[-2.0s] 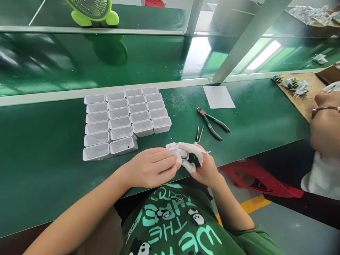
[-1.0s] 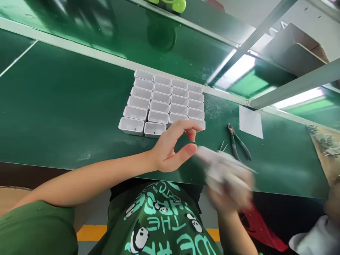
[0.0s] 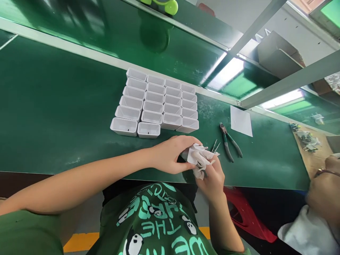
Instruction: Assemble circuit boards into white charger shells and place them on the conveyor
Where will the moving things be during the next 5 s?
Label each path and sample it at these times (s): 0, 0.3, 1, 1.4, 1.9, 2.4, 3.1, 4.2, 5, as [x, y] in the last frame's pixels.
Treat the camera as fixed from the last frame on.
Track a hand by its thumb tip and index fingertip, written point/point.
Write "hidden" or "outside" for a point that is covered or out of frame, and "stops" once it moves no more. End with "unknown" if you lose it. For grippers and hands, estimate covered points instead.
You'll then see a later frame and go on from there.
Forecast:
white charger with plug cap: [191, 154] [193, 157] [193, 152] [188, 156] [205, 158] [201, 155] [191, 163] [189, 168] [194, 166]
left hand: [197, 168]/[205, 149] [200, 172]/[207, 149] [196, 161]/[202, 128] [184, 139]/[192, 121] [199, 188]/[215, 140] [199, 177]/[207, 140] [200, 186]/[207, 154] [192, 184]/[206, 161] [197, 185]/[204, 156]
right hand: [197, 166]/[194, 159] [194, 166]/[193, 160] [193, 166]/[191, 164] [191, 169]/[188, 165] [211, 162]/[204, 147] [208, 163]/[197, 152] [197, 175]/[215, 158] [200, 175]/[203, 163] [200, 175]/[213, 160]

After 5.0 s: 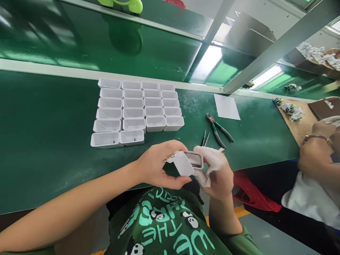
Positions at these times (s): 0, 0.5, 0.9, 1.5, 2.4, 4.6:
white charger with plug cap: [187, 162] [209, 95] [189, 81] [168, 67] stops
white charger shell: [174, 123] [174, 123] [174, 123] [174, 125] [179, 154] [187, 161]
circuit board with plug cap: [248, 85] [248, 85] [248, 85] [248, 85] [218, 60] [211, 169]
left hand: [189, 182]/[189, 153] [185, 165]/[183, 133] [176, 156]/[183, 139] [170, 147]/[177, 134] [177, 162]/[175, 158] [190, 170]/[197, 145]
right hand: [192, 171]/[200, 154] [205, 104]/[225, 77] unknown

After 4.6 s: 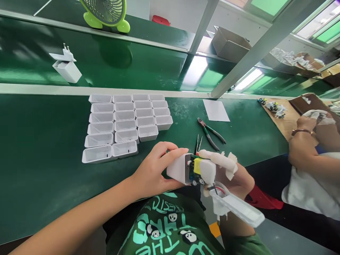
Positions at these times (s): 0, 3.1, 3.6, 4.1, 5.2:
white charger shell: [180, 169] [178, 172] [178, 172] [178, 170] [173, 160]
circuit board with plug cap: [205, 174] hidden hidden [188, 174] [171, 160]
circuit board with plug cap: [288, 73] [288, 73] [288, 73] [288, 73] [167, 82]
left hand: [185, 177]/[189, 152] [187, 182]/[191, 154] [187, 180]/[191, 155] [187, 184]/[189, 156] [176, 176]/[178, 142]

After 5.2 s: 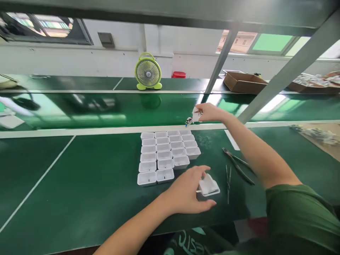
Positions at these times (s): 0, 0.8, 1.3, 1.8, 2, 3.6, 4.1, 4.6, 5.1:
white charger shell: [208, 187] [217, 185] [219, 184] [219, 184] [220, 183] [210, 187] [209, 189] [210, 196] [220, 189]
circuit board with plug cap: [209, 184] [218, 182] [218, 178] [218, 179] [218, 179] hidden hidden hidden hidden
circuit board with plug cap: [192, 118] [215, 146] stops
left hand: [213, 205]/[210, 170] [201, 181]/[211, 171] [202, 181]/[216, 175] [206, 191]/[217, 178] [204, 188]/[220, 182] [210, 188]/[208, 170] [198, 174]/[204, 168] [202, 180]/[207, 176] [226, 225]/[221, 179]
right hand: [196, 120]/[197, 117] [217, 201]/[213, 179] [219, 199]/[219, 200] [222, 200]/[222, 202] [220, 200]/[217, 193] [221, 201]/[224, 206] [222, 203]/[220, 206] [215, 210]/[215, 206] [235, 197]/[226, 180]

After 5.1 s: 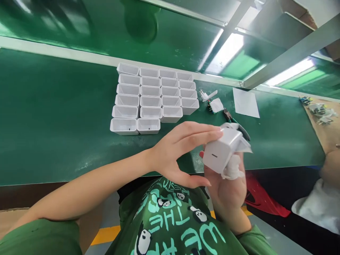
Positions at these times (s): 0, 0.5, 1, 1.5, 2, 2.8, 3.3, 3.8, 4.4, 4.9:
white charger shell: [220, 151] [208, 149] [234, 141] hidden hidden hidden [270, 44] outside stops
white charger shell: [172, 114] [172, 114] [172, 114] [172, 114] [172, 114] [172, 114] [171, 114] [171, 118] [181, 127] [204, 134]
circuit board with plug cap: hidden hidden [230, 140] hidden hidden hidden [279, 30] outside stops
circuit board with plug cap: [215, 104] [215, 104] [215, 104] [215, 104] [215, 104] [215, 104] [215, 104] [213, 105] [210, 101] [257, 87]
left hand: [210, 184]/[224, 139] [209, 180]/[212, 131] [203, 158]/[204, 138] [199, 146]/[196, 137] [194, 151]/[195, 140] [193, 144]/[196, 125] [182, 124]/[182, 113] [182, 122]/[180, 122] [189, 134]/[180, 117] [213, 146]/[201, 123]
right hand: [223, 157]/[219, 140] [207, 152]/[196, 146] [202, 157]/[213, 140] [202, 155]/[199, 152] [201, 154]/[203, 149] [214, 148]/[226, 132] [226, 64]/[234, 47] [216, 108]/[219, 107] [208, 107]/[211, 103] [269, 73]/[241, 83]

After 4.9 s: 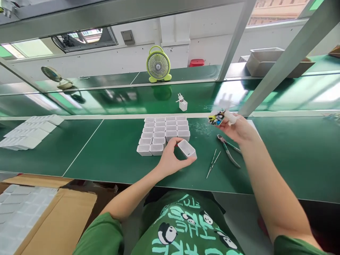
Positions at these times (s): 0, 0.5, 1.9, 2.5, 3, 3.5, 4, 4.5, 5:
white charger shell: [187, 149] [181, 138] [183, 145] [182, 144] [182, 144] [186, 145] [196, 154] [198, 154] [199, 155]
circuit board with plug cap: [219, 118] [206, 130] [192, 139] [190, 139] [192, 141] [190, 144] [195, 153] stops
left hand: [194, 158]/[185, 143] [186, 143]/[185, 134] [188, 153]/[188, 134] [188, 152]/[188, 133] [189, 152]/[188, 134] [192, 161]/[189, 135] [198, 169]/[194, 142] [187, 155]/[190, 155] [190, 158]/[192, 155]
right hand: [221, 111]/[215, 116] [216, 124]/[202, 122] [198, 155]/[198, 133] [198, 154]/[197, 132] [198, 153]/[198, 136] [197, 158]/[192, 136] [201, 165]/[201, 152] [202, 166]/[205, 152] [202, 165]/[205, 151]

